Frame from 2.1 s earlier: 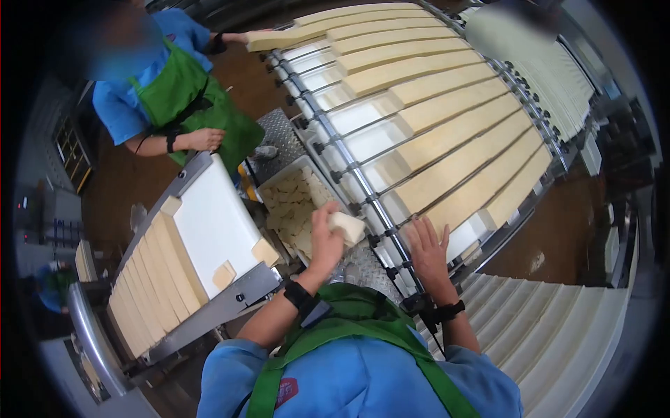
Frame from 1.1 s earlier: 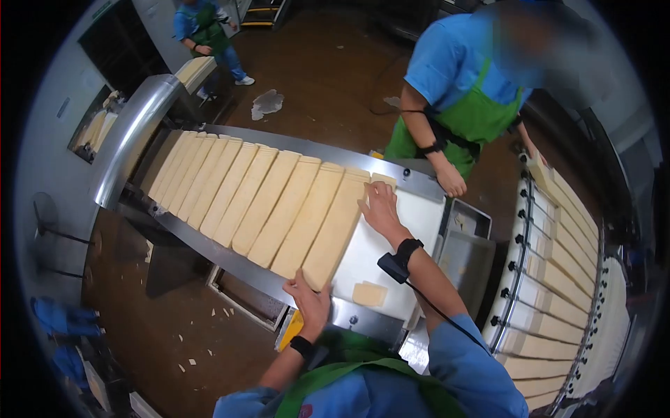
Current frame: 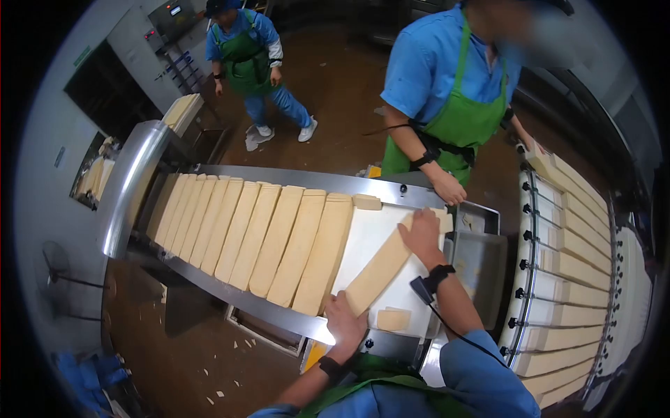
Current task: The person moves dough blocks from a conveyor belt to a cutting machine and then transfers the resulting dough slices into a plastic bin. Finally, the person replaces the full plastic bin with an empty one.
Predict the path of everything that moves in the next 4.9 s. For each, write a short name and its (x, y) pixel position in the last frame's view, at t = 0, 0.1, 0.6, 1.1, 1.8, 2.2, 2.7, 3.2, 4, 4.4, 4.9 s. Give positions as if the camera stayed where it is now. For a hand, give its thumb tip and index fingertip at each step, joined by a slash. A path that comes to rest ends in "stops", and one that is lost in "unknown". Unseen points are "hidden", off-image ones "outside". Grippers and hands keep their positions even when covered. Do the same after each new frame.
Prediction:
long dough block: (382, 266) (396, 269) (481, 313) (514, 414) (528, 415) (528, 409) (530, 409) (535, 408) outside stops
small stack of dough slices: hidden hidden hidden hidden (495, 417) (490, 410) (452, 354) hidden hidden hidden hidden
left hand: (365, 313)/(342, 292) (370, 311)/(350, 287) (420, 324)/(424, 300) outside/(508, 403) (492, 417)/(512, 400) (487, 407)/(507, 396) (466, 346)/(464, 326) (448, 366)/(446, 359) (439, 368)/(437, 361) (438, 371)/(439, 366) (437, 381)/(439, 379)
right hand: (400, 227)/(416, 216) (417, 236)/(433, 224) (500, 307)/(520, 300) (538, 407)/(541, 407) outside/(519, 410) outside/(492, 413) outside/(496, 413) outside/(496, 411) (492, 414)/(505, 401) outside unknown

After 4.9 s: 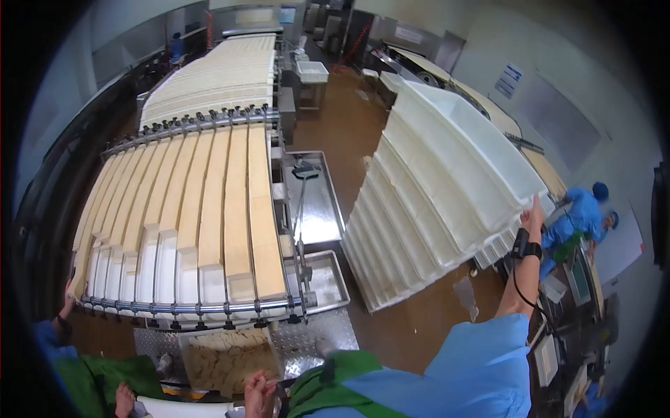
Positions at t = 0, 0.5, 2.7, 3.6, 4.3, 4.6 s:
white plastic bin: (471, 141) (477, 125) (266, 331) (266, 331) (266, 331) (263, 322)
left hand: (261, 378)/(261, 371) (294, 342)/(293, 338) (230, 354)/(224, 366) (238, 340)/(225, 346) unknown
right hand: (535, 195)/(532, 204) (542, 174)/(539, 172) (220, 406)/(229, 394) outside unknown

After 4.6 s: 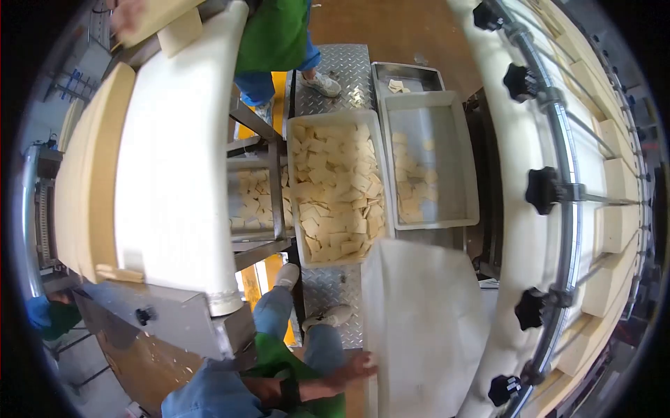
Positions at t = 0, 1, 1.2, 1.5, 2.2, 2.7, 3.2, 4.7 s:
white plastic bin: (424, 324) (341, 174) (345, 184) (349, 187) (357, 199) (342, 112) stops
left hand: (376, 382)/(373, 356) (306, 256)/(299, 243) (309, 275)/(312, 260) (302, 276)/(305, 265) (289, 265)/(282, 242) (258, 318)/(248, 288) (219, 352)/(222, 333) (81, 255)/(63, 246)
right hand: outside/(460, 417) (350, 255)/(354, 252) (349, 264)/(352, 260) (352, 263)/(356, 260) (361, 271)/(368, 275) (343, 287)/(341, 289) (313, 367)/(312, 347) (90, 119)/(92, 97)

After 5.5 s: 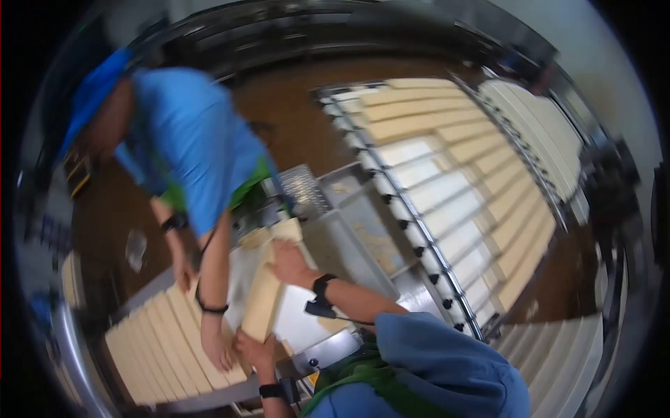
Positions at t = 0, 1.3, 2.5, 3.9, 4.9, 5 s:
long dough block: (265, 293) (440, 186) (462, 178) stops
long dough block: hidden hidden (215, 330) (249, 300) (459, 210) (458, 209)
left hand: (271, 338)/(239, 327) (433, 207)/(424, 179) (319, 280)/(302, 268) (246, 330)/(219, 313) (446, 235)/(438, 207) (451, 232)/(442, 204)
right hand: (269, 265)/(277, 242) (458, 169)/(467, 170) (356, 223)/(349, 202) (273, 273)/(284, 247) (479, 191)/(481, 188) (472, 193)/(476, 190)

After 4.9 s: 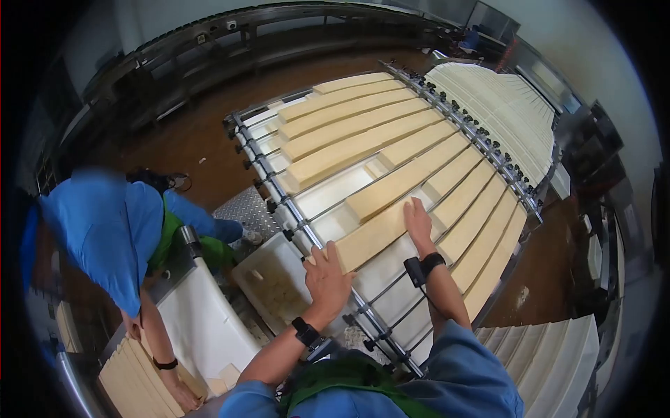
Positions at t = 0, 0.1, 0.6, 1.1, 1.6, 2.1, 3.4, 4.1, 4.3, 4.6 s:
long dough block: (372, 237) (376, 233) (396, 217) hidden hidden hidden (459, 203) stops
long dough block: hidden hidden (158, 373) (158, 373) (153, 372) (161, 366) (393, 263) (406, 251) (413, 245) (412, 244)
small stack of dough slices: hidden hidden hidden hidden hidden hidden hidden hidden (374, 271) (359, 283)
left hand: (348, 275)/(331, 244) (359, 268)/(341, 237) (351, 247)/(344, 223) (238, 345)/(231, 334) (187, 399)/(171, 408) (185, 391)/(169, 398) (373, 303)/(359, 269) (387, 275)/(373, 247) (371, 276)/(354, 247) (351, 288)/(340, 256)
right hand: (405, 205)/(411, 199) (402, 206)/(410, 200) (361, 241)/(371, 214) (296, 263)/(291, 248) (146, 350)/(137, 341) (147, 339)/(141, 325) (420, 223)/(430, 222) (416, 234)/(430, 219) (379, 271)/(387, 245) (377, 274)/(381, 247)

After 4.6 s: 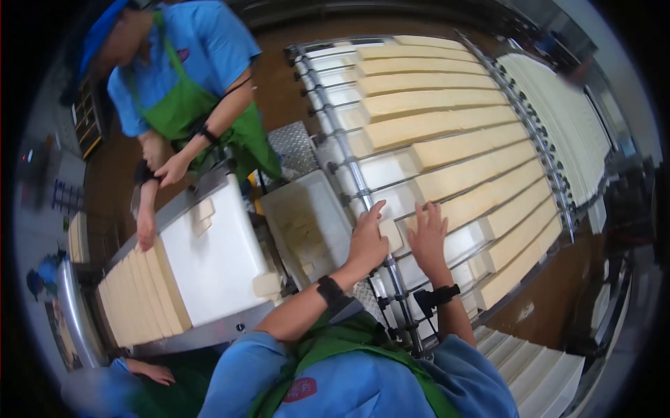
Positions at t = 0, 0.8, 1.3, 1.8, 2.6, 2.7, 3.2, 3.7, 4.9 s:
long dough block: hidden (147, 300) (147, 300) (147, 300) (147, 300) (147, 300) (157, 290) (156, 287) (193, 262)
left hand: (381, 238)/(378, 202) (212, 256)/(220, 256) (208, 269)/(214, 267) (190, 293)/(190, 288) (163, 309)/(167, 305) (163, 312)/(165, 308) (183, 326)/(172, 329) (179, 320)/(161, 323) (199, 301)/(176, 288)
right hand: (409, 232)/(421, 205) (215, 380)/(186, 378) (202, 393)/(190, 392) (181, 320)/(182, 320) (153, 335)/(145, 322) (160, 284)/(160, 278) (179, 260)/(179, 261) (150, 255)/(145, 244) (197, 234)/(209, 221)

